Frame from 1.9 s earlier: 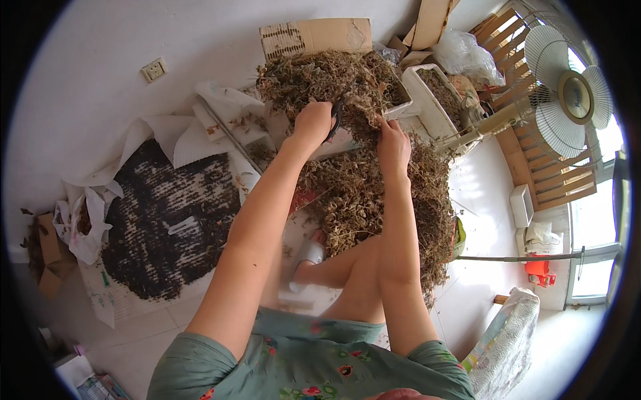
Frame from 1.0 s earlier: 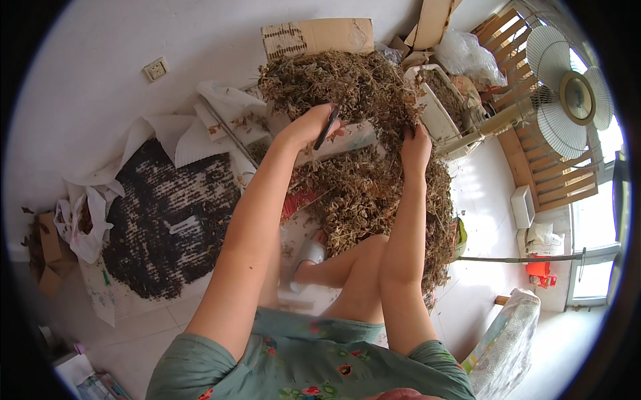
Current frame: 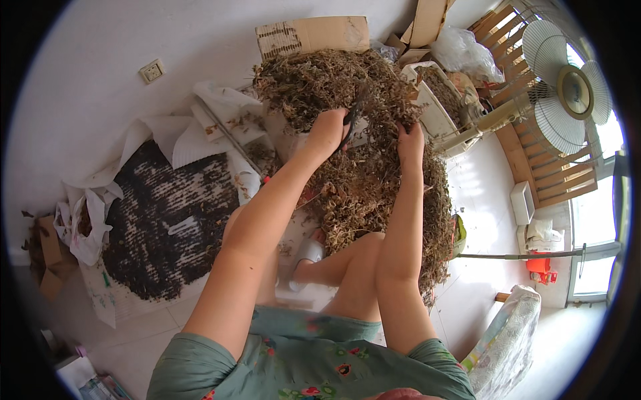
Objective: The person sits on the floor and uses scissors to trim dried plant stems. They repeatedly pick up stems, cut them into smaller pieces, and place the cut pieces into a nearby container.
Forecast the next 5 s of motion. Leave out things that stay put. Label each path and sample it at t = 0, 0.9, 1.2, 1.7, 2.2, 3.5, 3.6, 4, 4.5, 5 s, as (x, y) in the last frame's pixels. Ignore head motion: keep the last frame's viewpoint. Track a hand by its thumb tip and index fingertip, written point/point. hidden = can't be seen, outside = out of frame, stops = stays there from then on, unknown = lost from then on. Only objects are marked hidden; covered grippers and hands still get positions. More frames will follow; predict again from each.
black scissors: (353, 114) (361, 134) (340, 110) (333, 111) (323, 104) (314, 105) (317, 104) (321, 106) (319, 103) (340, 123)
clump of dried plant stems: (397, 110) (403, 109) (411, 102) (368, 96) hidden hidden hidden hidden (379, 110) (376, 108)
dried leafy sprig: hidden hidden hidden hidden (381, 101) (493, 113) (427, 97) (352, 78) hidden hidden
left hand: (349, 123)/(347, 132) (358, 134)/(360, 145) (352, 116)/(345, 106) (347, 108)/(330, 99) (339, 100)/(338, 96) (326, 101)/(309, 91) (329, 102)/(313, 93) (331, 100)/(323, 95) (339, 99)/(327, 95) (339, 137)/(337, 131)
right hand: (399, 122)/(404, 119) (404, 121)/(411, 118) (405, 121)/(417, 118) (380, 115)/(386, 110) (372, 127)/(369, 129) (458, 130)/(472, 127) (410, 120)/(426, 108) (343, 126)/(370, 100) (383, 143)/(391, 127) (392, 139)/(391, 103)

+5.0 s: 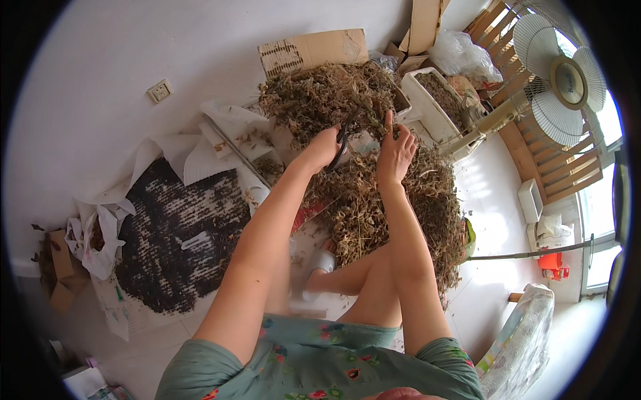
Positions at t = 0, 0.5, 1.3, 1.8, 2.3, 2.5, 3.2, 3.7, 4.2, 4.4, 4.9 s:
black scissors: (345, 135) (342, 133) (346, 138) (357, 133) (356, 137) (358, 139) (355, 124) (346, 138) (340, 117) (339, 120) (356, 133)
clump of dried plant stems: (379, 118) (375, 120) (380, 127) (388, 130) (415, 119) (413, 117) (408, 114) (405, 112) (409, 109) (406, 109) (386, 113)
left hand: (344, 148)/(342, 143) (345, 137)/(343, 143) (355, 139)/(354, 143) (355, 137)/(353, 141) (356, 127)/(349, 151) (356, 129)/(348, 153) (354, 132)/(354, 140) (357, 131)/(358, 138) (350, 115)/(351, 105) (349, 126)/(343, 107) (361, 126)/(362, 139)
right hand: (395, 147)/(392, 112) (392, 147)/(389, 115) (394, 153)/(392, 134) (396, 153)/(401, 132) (404, 138)/(413, 136) (404, 139)/(416, 136) (400, 135)/(416, 137) (403, 135)/(412, 133) (407, 131)/(420, 132) (404, 133)/(413, 133) (388, 136)/(393, 132)

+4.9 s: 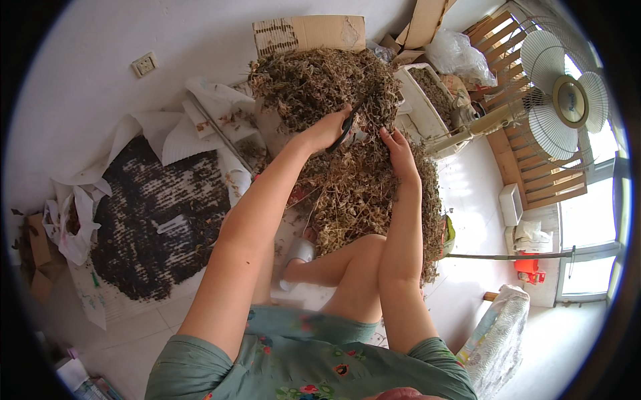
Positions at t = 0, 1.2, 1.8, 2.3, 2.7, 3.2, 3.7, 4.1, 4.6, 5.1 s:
black scissors: (349, 122) (338, 108) (336, 107) (331, 106) (316, 98) (333, 119) (349, 113) (330, 100) (292, 90) (340, 120)
clump of dried plant stems: (381, 104) (367, 102) (373, 101) hidden hidden hidden hidden hidden hidden hidden
greenish dried leafy stem: hidden hidden hidden (360, 93) (375, 93) (467, 129) (520, 148) (356, 101) (345, 103) (403, 107)
left hand: (355, 115)/(354, 129) (335, 116)/(338, 108) (329, 118)/(329, 107) (354, 109)/(338, 101) (334, 101)/(322, 97) (345, 133)/(333, 111) (355, 124)/(347, 118) (346, 90)/(339, 89) (307, 76)/(309, 80) (351, 118)/(354, 114)
right hand: (382, 128)/(385, 124) (363, 125)/(374, 115) (371, 120)/(388, 112) (347, 127)/(361, 108) (382, 118)/(383, 110) (452, 134)/(458, 128) (513, 155)/(522, 150) (378, 120)/(378, 106) (379, 126)/(382, 111) (425, 117)/(422, 120)

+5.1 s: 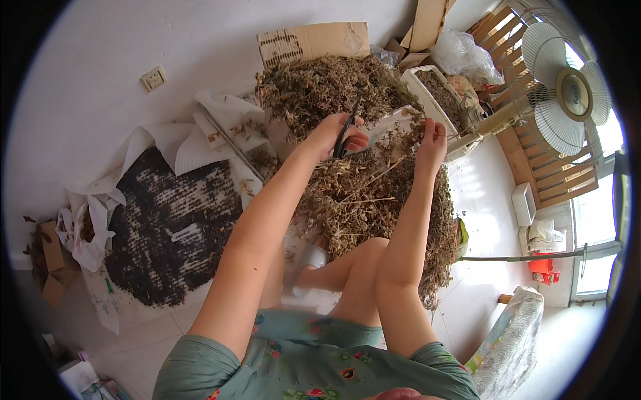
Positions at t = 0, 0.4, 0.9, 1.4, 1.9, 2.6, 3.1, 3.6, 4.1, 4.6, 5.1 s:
black scissors: (347, 128) (348, 129) (338, 124) (344, 130) (342, 124) (350, 130) (342, 130) (348, 139) (349, 120) (322, 97) (283, 88)
greenish dried leafy stem: (409, 112) (397, 96) (366, 102) (370, 97) (365, 98) (364, 105) (387, 116) (421, 115) hidden hidden hidden
long thin dried stalk: hidden hidden hidden hidden hidden hidden hidden hidden hidden (352, 60) (298, 38)
left hand: (357, 125)/(361, 121) (365, 128)/(361, 119) (350, 118)/(349, 128) (356, 134)/(352, 136) (352, 124)/(351, 130) (345, 121)/(352, 136) (354, 125)/(353, 127) (367, 140)/(364, 141) (356, 129)/(354, 126) (334, 99)/(332, 95) (298, 83)/(295, 79)
right hand: (431, 121)/(428, 124) (423, 121)/(422, 124) (393, 112)/(393, 117) (392, 112)/(391, 116) (385, 111)/(386, 118) (374, 108)/(375, 115) (398, 106)/(389, 105) (437, 117)/(425, 108) (394, 102)/(393, 101) (376, 117)/(370, 114) (388, 110)/(384, 104)

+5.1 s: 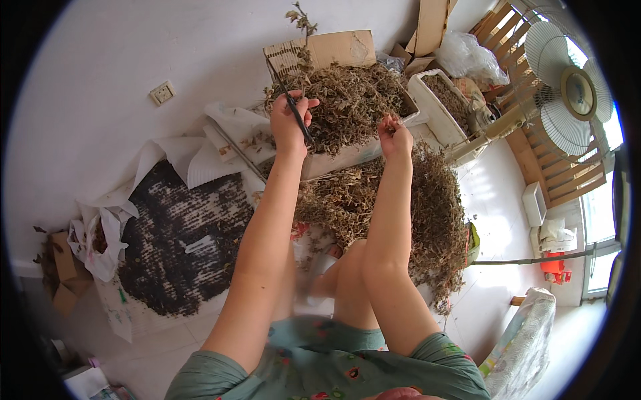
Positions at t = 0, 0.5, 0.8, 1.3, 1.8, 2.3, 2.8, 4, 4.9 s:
black scissors: (291, 103) (305, 102) (325, 111) (342, 116) (311, 119) (307, 116) (312, 115) (315, 135) (321, 129)
long thin dried stalk: (303, 52) (328, 58) (356, 78) (371, 87) (349, 69) (330, 67) (342, 73) (364, 113) (360, 105)
left hand: (306, 98)/(303, 93) (320, 106)/(319, 99) (335, 117)/(334, 111) (350, 122)/(350, 115) (324, 115)/(326, 111) (321, 109)/(321, 104) (325, 111)/(326, 108) (328, 139)/(332, 135) (331, 136)/(331, 132)
right hand: (396, 119)/(392, 113) (373, 105)/(384, 103) (348, 88)/(380, 76) (378, 88)/(378, 91) (360, 81)/(358, 80) (352, 89)/(358, 87) (340, 95)/(338, 89) (397, 96)/(389, 94) (370, 103)/(369, 108)

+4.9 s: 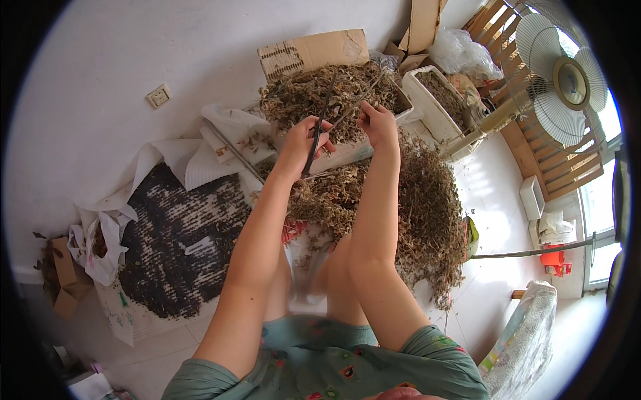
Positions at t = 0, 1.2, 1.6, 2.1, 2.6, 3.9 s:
black scissors: (319, 126) (309, 153) (277, 120) (290, 120) (293, 115) (277, 117)
long thin dried stalk: (357, 102) (356, 138) (294, 77) (303, 75) (303, 75) (263, 103)
left hand: (328, 133)/(329, 128) (325, 148)/(332, 141) (293, 119)/(295, 110) (305, 116)/(307, 110) (310, 110)/(309, 107) (286, 102)/(286, 102)
right hand: (367, 100)/(366, 105) (448, 128)/(441, 126) (370, 116)/(370, 102) (401, 97)/(401, 88) (385, 101)/(381, 93) (372, 105)/(354, 103)

